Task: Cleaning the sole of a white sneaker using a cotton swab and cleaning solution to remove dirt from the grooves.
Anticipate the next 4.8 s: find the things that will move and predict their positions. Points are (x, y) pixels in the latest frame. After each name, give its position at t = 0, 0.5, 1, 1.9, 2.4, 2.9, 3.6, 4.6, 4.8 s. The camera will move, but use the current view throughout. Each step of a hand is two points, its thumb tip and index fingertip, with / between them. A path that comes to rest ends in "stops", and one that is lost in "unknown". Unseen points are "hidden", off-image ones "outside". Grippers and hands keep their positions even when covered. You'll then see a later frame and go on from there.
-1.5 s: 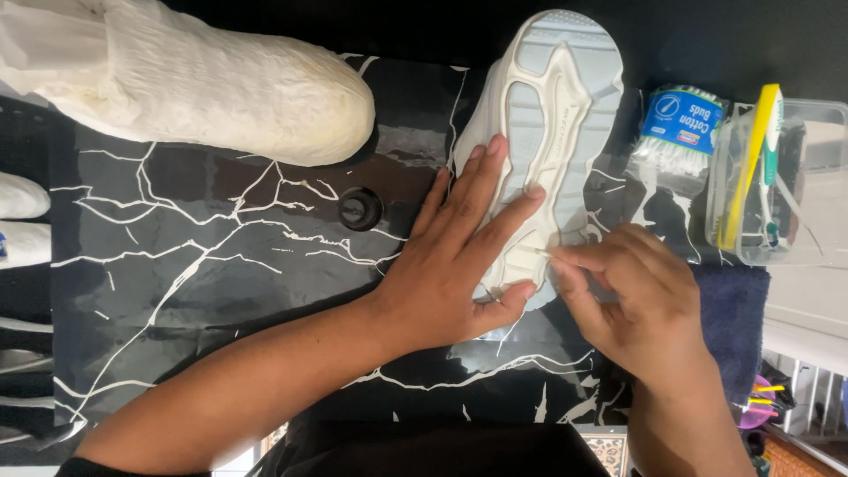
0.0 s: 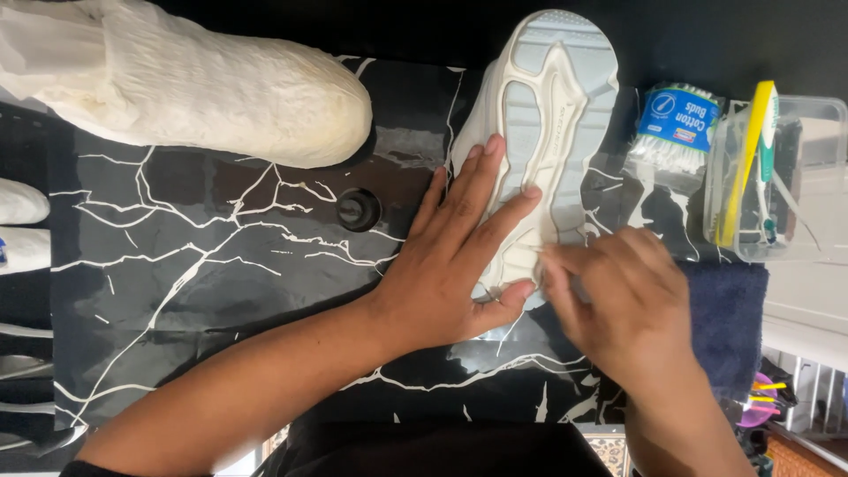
white cotton swab: (542, 249) (544, 249) (546, 249) (541, 252) (536, 249) (589, 244) (597, 239) (591, 232) (589, 246)
small black spray bottle: (356, 209) (356, 209) (356, 209) (356, 209) (356, 209) (356, 209) (356, 209) (412, 217) (485, 250)
left hand: (529, 280)/(531, 194) (529, 281)/(530, 193) (532, 282)/(527, 192) (532, 282)/(530, 193) (533, 281)/(530, 194) (533, 286)/(529, 206) (429, 249)/(363, 153) (433, 251)/(413, 163) (501, 292)/(517, 184)
right hand: (544, 255)/(561, 264) (544, 257)/(563, 265) (549, 256)/(563, 257) (543, 257)/(556, 259) (533, 261)/(550, 265) (573, 242)/(569, 241) (585, 237)/(583, 236) (586, 228)/(581, 225) (583, 240)/(578, 236)

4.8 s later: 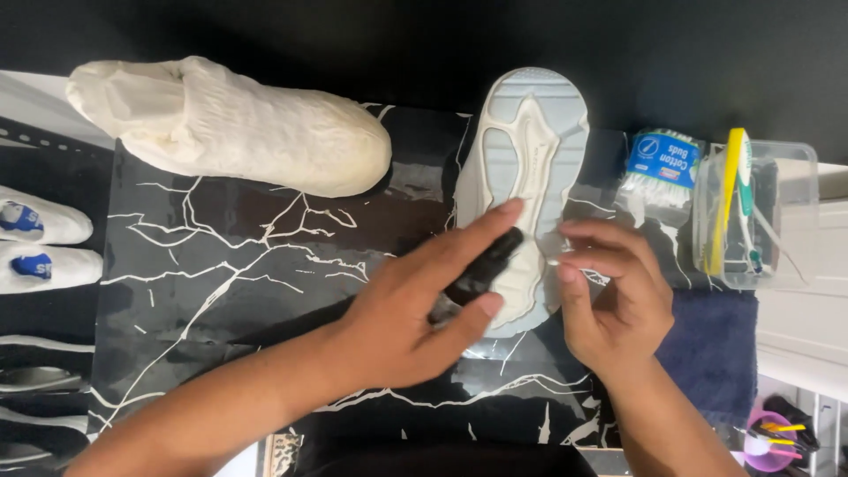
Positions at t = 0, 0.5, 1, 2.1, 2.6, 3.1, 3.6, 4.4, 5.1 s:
white cotton swab: (574, 268) (559, 272) (543, 276) (555, 272) (568, 269) (579, 272) (534, 273) (513, 274) (531, 274)
small black spray bottle: (482, 268) (487, 299) (488, 303) (380, 204) (357, 231) stops
left hand: (496, 304)/(507, 213) (507, 319)/(529, 245) (504, 321)/(525, 253) (417, 223)/(394, 180) (402, 264)/(350, 190) (523, 303)/(521, 222) stops
right hand: (569, 262)/(565, 259) (558, 275)/(556, 268) (545, 275)/(544, 269) (558, 272)/(557, 266) (565, 266)/(562, 260) (577, 268)/(575, 262) (535, 282)/(542, 274) (520, 280)/(526, 275) (534, 278)/(554, 286)

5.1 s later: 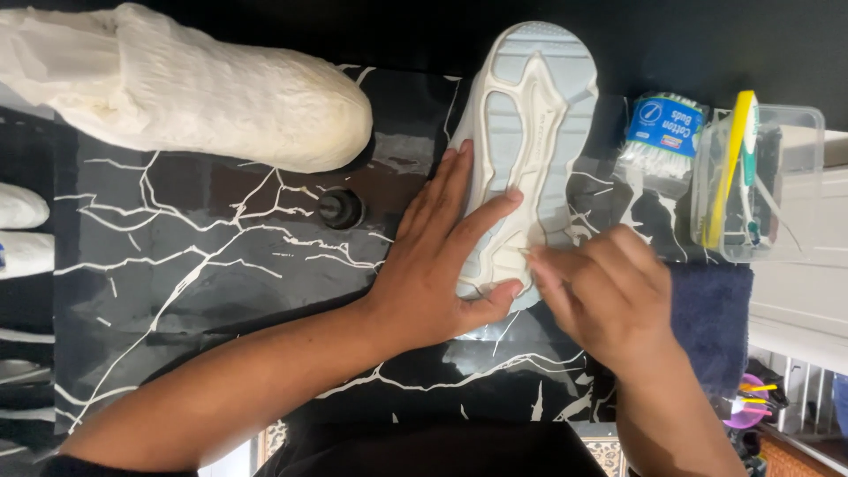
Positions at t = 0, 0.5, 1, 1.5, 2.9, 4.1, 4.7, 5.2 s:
white cotton swab: (529, 252) (522, 250) (527, 250) (522, 248) (514, 248) (526, 251) (507, 245) (527, 247)
right hand: (532, 256)/(553, 264) (519, 257)/(540, 262) (529, 258)/(539, 256) (522, 256)/(542, 259) (519, 258)/(526, 249) (529, 258)/(537, 252) (509, 253)/(521, 250) (528, 259)/(530, 251)

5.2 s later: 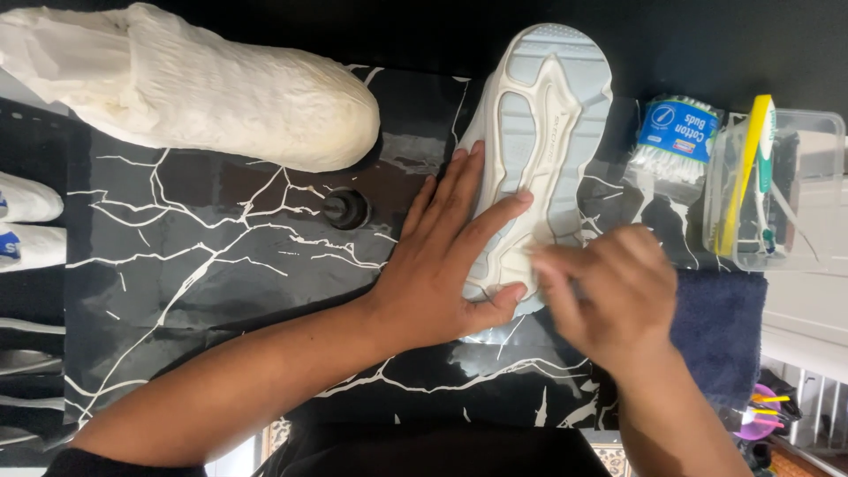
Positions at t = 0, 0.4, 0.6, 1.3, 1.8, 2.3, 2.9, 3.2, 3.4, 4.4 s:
white cotton swab: (533, 250) (540, 252) (538, 257) (539, 255) (550, 257) (538, 254) (547, 258) (534, 253) (531, 253) (520, 251)
right hand: (534, 262)/(536, 254) (541, 256)/(555, 251) (544, 263)/(553, 258) (542, 259)/(549, 257) (552, 265)/(559, 259) (539, 261)/(547, 258) (547, 266)/(562, 259) (535, 257)/(543, 257) (532, 255)/(543, 258) (527, 258)/(534, 258)

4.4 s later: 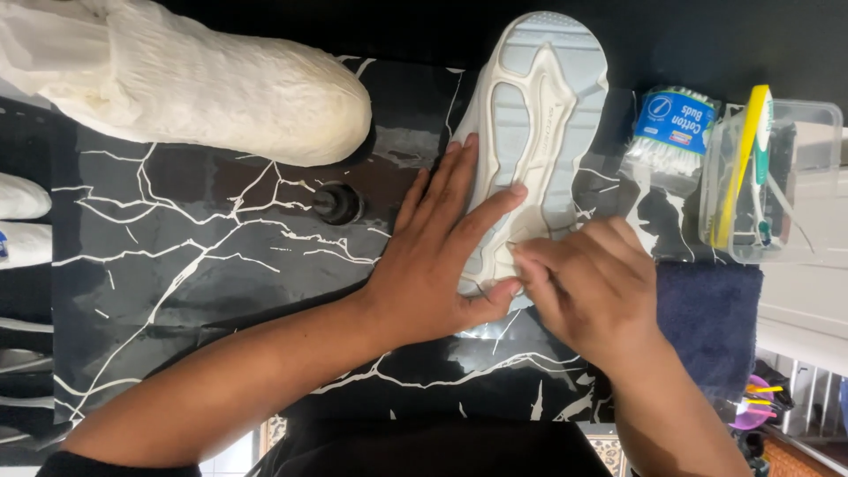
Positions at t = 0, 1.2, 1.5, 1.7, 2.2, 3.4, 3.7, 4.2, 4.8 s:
white cotton swab: (514, 245) (572, 256) (577, 246) (547, 250) (535, 251) (512, 244) (540, 246) (528, 246) (515, 243)
right hand: (521, 252)/(528, 252) (557, 251)/(564, 255) (568, 244)/(566, 240) (550, 256)/(557, 247) (544, 258)/(550, 250) (519, 256)/(521, 249) (540, 260)/(570, 279) (527, 259)/(538, 252) (521, 253)/(529, 251)

